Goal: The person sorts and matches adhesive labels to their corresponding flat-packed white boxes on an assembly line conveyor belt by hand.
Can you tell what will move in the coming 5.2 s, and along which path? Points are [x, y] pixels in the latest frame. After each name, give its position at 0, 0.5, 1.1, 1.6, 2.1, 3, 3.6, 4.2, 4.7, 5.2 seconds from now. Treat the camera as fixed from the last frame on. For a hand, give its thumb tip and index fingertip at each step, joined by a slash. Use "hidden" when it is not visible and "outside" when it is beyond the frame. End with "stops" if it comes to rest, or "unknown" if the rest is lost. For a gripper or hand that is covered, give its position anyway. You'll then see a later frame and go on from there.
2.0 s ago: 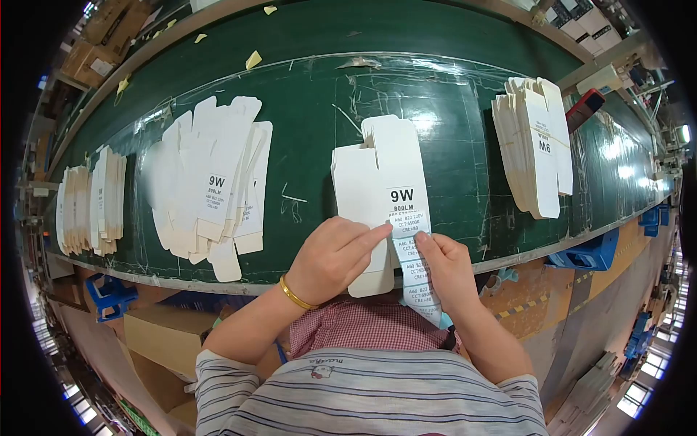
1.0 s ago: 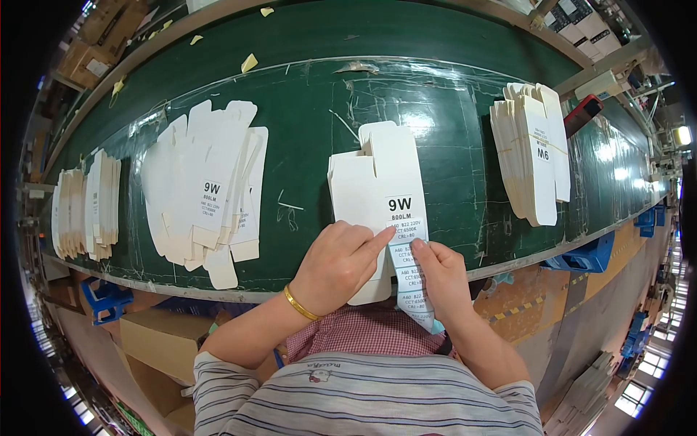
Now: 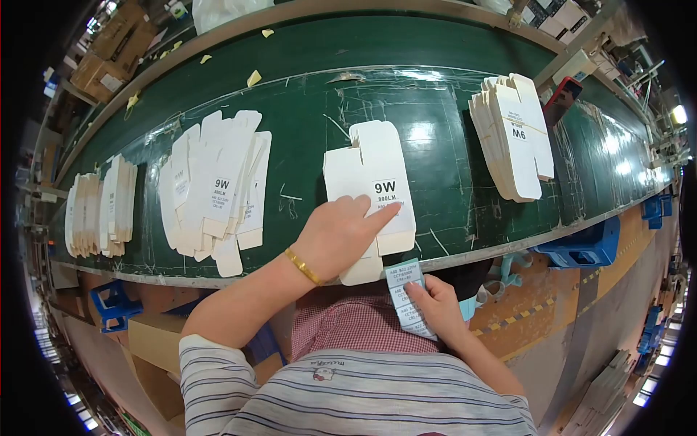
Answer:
blue-backed label strip: [408, 296] [420, 304] [398, 312] [407, 310] [402, 296] [404, 263] [401, 259] [404, 258] [402, 277] [416, 305]
flat white 9W box: [369, 193] [369, 194] [225, 195] stops
left hand: [367, 229]/[391, 207] [382, 241]/[390, 229] [361, 314]/[363, 288] [387, 309]/[393, 290] [386, 284]/[384, 274] [357, 234]/[375, 213] [358, 231]/[375, 209] [361, 230]/[379, 207] [367, 226]/[389, 206] [388, 236]/[393, 224]
right hand: [408, 285]/[403, 288] [425, 296]/[417, 295] [404, 311]/[402, 308] [408, 301]/[408, 294] [402, 285]/[405, 280] [402, 227]/[391, 235] [401, 224]/[390, 232] [403, 227]/[392, 236] [412, 272]/[411, 281] [423, 299]/[416, 305]

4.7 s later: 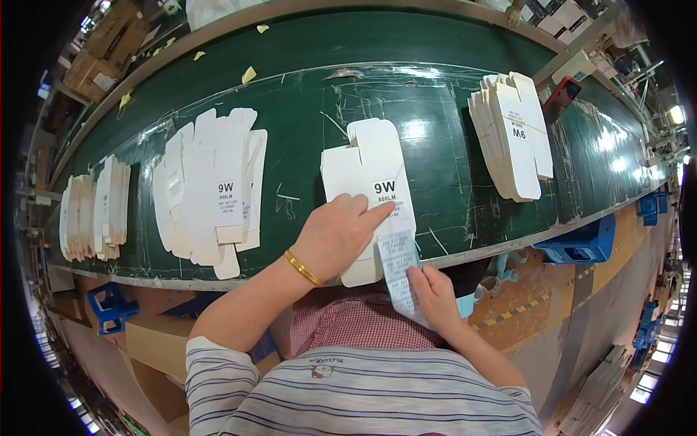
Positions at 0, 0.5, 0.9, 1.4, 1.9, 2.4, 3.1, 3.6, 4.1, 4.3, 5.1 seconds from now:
blue-backed label strip: [402, 277] [416, 305] [409, 307] [414, 330] [408, 309] [399, 285] [400, 262] [397, 261] [399, 261] [400, 262] [416, 311]
flat white 9W box: [368, 194] [366, 189] [258, 154] [198, 178] stops
left hand: [367, 227]/[389, 206] [388, 237]/[393, 225] [247, 233]/[250, 216] [394, 315]/[400, 296] [390, 302]/[393, 289] [370, 255]/[376, 233] [360, 237]/[375, 211] [361, 235]/[376, 211] [363, 232]/[381, 207] [365, 232]/[386, 206] [389, 234]/[387, 224]
right hand: [412, 272]/[410, 281] [424, 299]/[416, 305] [416, 304]/[413, 310] [414, 309]/[413, 286] [405, 293]/[416, 295] [399, 260]/[392, 271] [400, 226]/[390, 244] [401, 225]/[389, 242] [401, 227]/[389, 241] [400, 229]/[390, 241] [413, 300]/[409, 306]

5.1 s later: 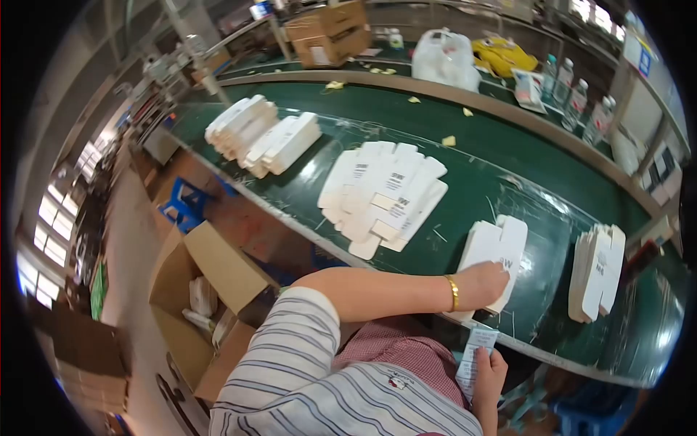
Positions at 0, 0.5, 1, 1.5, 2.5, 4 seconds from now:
blue-backed label strip: [475, 359] [473, 354] [475, 361] [479, 340] [489, 314] [468, 339]
flat white 9W box: [491, 263] [417, 191] [378, 178] stops
left hand: [493, 293]/[495, 286] [419, 212]/[426, 205] [471, 342]/[485, 332] [481, 314]/[489, 307] [474, 277]/[495, 268] [483, 280]/[502, 277]
right hand: [480, 348]/[472, 353] [480, 349]/[481, 357] [479, 347]/[489, 332] [485, 326]/[484, 331] [501, 291]/[489, 296] [471, 339]/[467, 343]

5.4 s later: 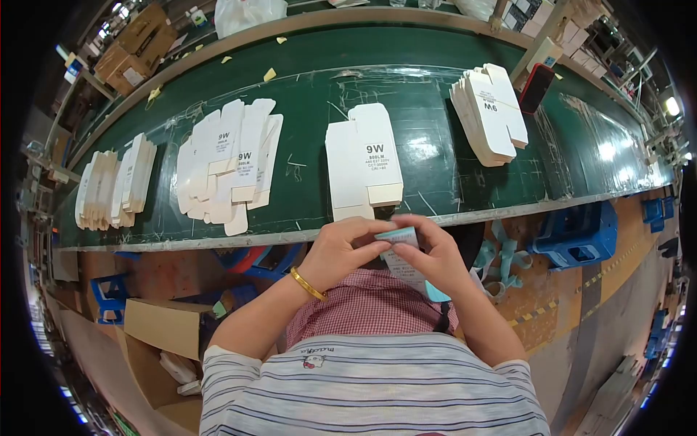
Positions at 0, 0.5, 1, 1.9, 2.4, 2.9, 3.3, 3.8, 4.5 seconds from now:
blue-backed label strip: [405, 261] [395, 239] [391, 214] [388, 206] [390, 207] [393, 227] [401, 256] [408, 271] [414, 271]
flat white 9W box: [364, 161] [364, 161] [364, 161] [364, 161] [364, 161] [364, 161] [364, 161] [369, 162] [231, 159]
left hand: [383, 245]/[389, 227] [375, 216]/[381, 203] [345, 179]/[354, 161] [349, 182]/[366, 161] [355, 178]/[370, 160] [359, 176]/[373, 161] [374, 189]/[385, 169] [364, 179]/[366, 176] [309, 207]/[315, 200]
right hand: [397, 244]/[393, 227] [392, 221]/[399, 230] [390, 187]/[382, 195] [389, 178]/[380, 186] [388, 180]/[380, 189] [392, 232]/[390, 234] [402, 264]/[397, 266] [412, 280]/[402, 275] [417, 282]/[404, 272]

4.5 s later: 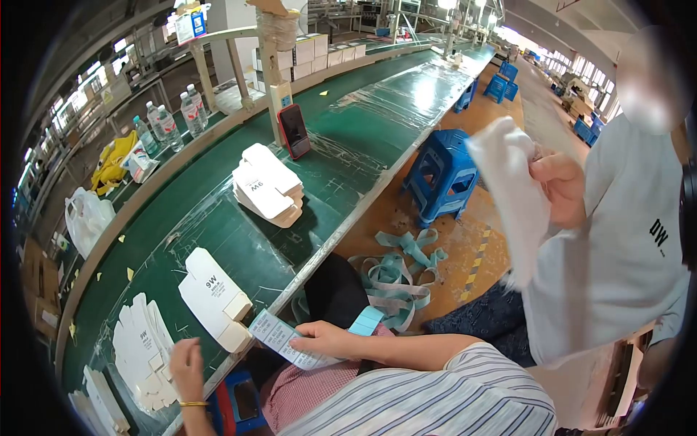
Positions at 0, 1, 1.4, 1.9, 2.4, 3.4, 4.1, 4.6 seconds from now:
blue-backed label strip: [286, 340] [283, 342] [279, 341] hidden hidden [277, 335] [258, 333] [242, 328]
left hand: [196, 349]/[196, 343] [260, 346]/[253, 333] [256, 344]/[251, 335] [261, 338]/[256, 326] [258, 323]/[254, 314] [258, 337]/[254, 326] [233, 324]/[230, 315] [219, 322]/[219, 315]
right hand: [291, 345]/[285, 346] [284, 340]/[282, 337] [280, 340]/[278, 335] [288, 331]/[279, 319] [273, 319]/[270, 311] [270, 326]/[268, 325] [244, 317]/[253, 318] [241, 325]/[237, 316]

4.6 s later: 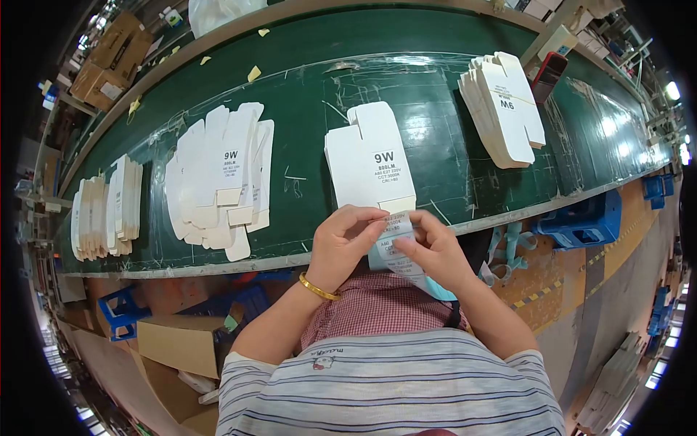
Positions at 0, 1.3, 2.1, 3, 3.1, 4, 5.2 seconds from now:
blue-backed label strip: [399, 251] [405, 224] [403, 225] [402, 228] [403, 231] [426, 274] [404, 259]
flat white 9W box: [370, 167] [370, 167] [370, 167] [370, 167] [370, 167] [339, 170] [194, 181]
left hand: [378, 226]/[381, 216] [356, 199]/[373, 178] [358, 198]/[374, 177] [365, 196]/[384, 175] [366, 196]/[386, 175] [325, 205]/[334, 194] [384, 231]/[388, 218]
right hand: [398, 245]/[395, 224] [401, 190]/[391, 200] [400, 193]/[390, 201] [401, 199]/[392, 208] [399, 204]/[392, 213] [423, 259]/[417, 255] [404, 244]/[401, 244]

